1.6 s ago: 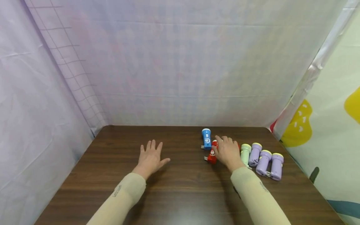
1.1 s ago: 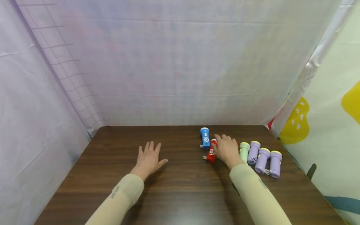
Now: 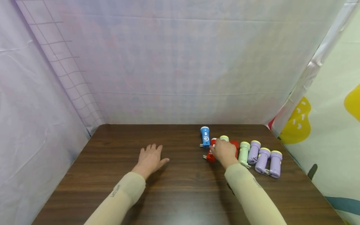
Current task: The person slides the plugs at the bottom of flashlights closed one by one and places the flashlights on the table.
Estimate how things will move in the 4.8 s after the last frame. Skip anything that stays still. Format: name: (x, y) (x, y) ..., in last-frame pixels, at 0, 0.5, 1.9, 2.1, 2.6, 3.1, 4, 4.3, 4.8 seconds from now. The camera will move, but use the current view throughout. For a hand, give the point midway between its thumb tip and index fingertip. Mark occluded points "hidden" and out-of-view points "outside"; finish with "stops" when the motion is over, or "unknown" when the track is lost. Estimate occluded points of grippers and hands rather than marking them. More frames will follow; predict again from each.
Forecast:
red flashlight with white rim and logo: (212, 150) (213, 149) (211, 153) (211, 153) (211, 154) (211, 153) (200, 146) (195, 146) (191, 145)
right hand: (213, 147) (210, 150) (209, 152) (211, 153) (211, 154) (210, 153) (199, 148) (194, 148) (189, 144)

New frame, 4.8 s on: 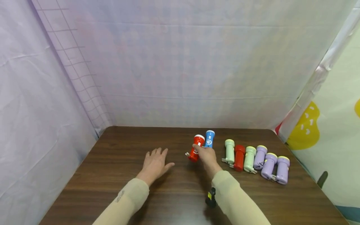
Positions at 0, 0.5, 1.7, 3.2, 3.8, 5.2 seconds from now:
red flashlight with white rim and logo: (196, 148) (195, 148) (192, 145) (189, 146) stops
right hand: (194, 147) (192, 146) (192, 144) (186, 144) stops

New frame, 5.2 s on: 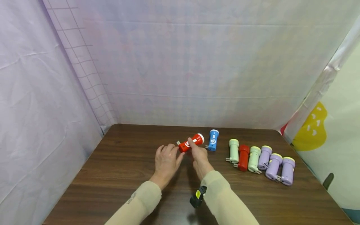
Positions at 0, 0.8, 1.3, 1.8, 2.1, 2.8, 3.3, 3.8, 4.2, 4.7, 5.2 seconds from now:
red flashlight with white rim and logo: (191, 143) (192, 144) (192, 144) (193, 144) (193, 144) (193, 144) (192, 145) (191, 146) (188, 147) (182, 151) (171, 153)
left hand: (180, 150) (180, 150) (181, 151) (181, 148) (180, 149) (181, 151) (180, 154) (179, 155) (172, 152) (156, 152) (145, 152)
right hand: (188, 142) (189, 142) (189, 143) (190, 142) (190, 142) (190, 142) (188, 144) (187, 145) (185, 147) (178, 150) (168, 154)

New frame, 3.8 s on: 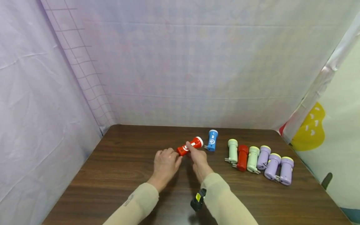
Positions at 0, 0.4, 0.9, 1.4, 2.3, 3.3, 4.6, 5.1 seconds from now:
red flashlight with white rim and logo: (190, 146) (187, 148) (181, 151) (170, 154) (150, 160) stops
left hand: (178, 156) (171, 153) (155, 153) (144, 152) (130, 153) (137, 152) (148, 164) (148, 164)
right hand: (186, 145) (184, 147) (178, 150) (167, 155) (149, 160) (151, 160) (201, 142) (233, 139)

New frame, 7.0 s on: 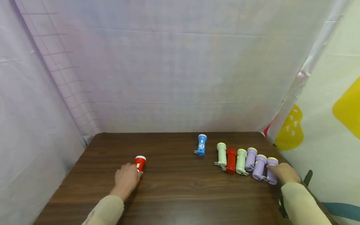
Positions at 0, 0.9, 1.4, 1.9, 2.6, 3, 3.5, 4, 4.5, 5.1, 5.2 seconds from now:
purple flashlight with yellow rim: hidden (274, 172) (276, 169) (265, 160) (249, 157) (239, 154) (225, 155) (218, 156) (208, 158) (201, 160) (199, 161)

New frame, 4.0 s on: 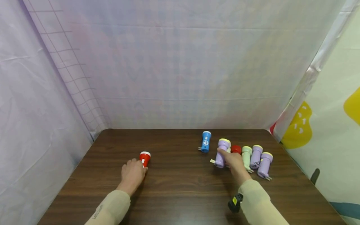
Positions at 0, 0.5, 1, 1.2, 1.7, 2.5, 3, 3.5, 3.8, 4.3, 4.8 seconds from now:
purple flashlight with yellow rim: (222, 153) (212, 155) (205, 157) (203, 158) (198, 159) (189, 161) (186, 162) (186, 160) (187, 158) stops
left hand: (143, 168) (143, 169) (143, 169) (143, 169) (143, 169) (143, 169) (143, 169) (143, 168) (148, 164) (162, 161) (173, 165)
right hand: (220, 153) (210, 154) (201, 156) (199, 157) (194, 158) (186, 160) (183, 160) (183, 159) (184, 156) (186, 154) (185, 154)

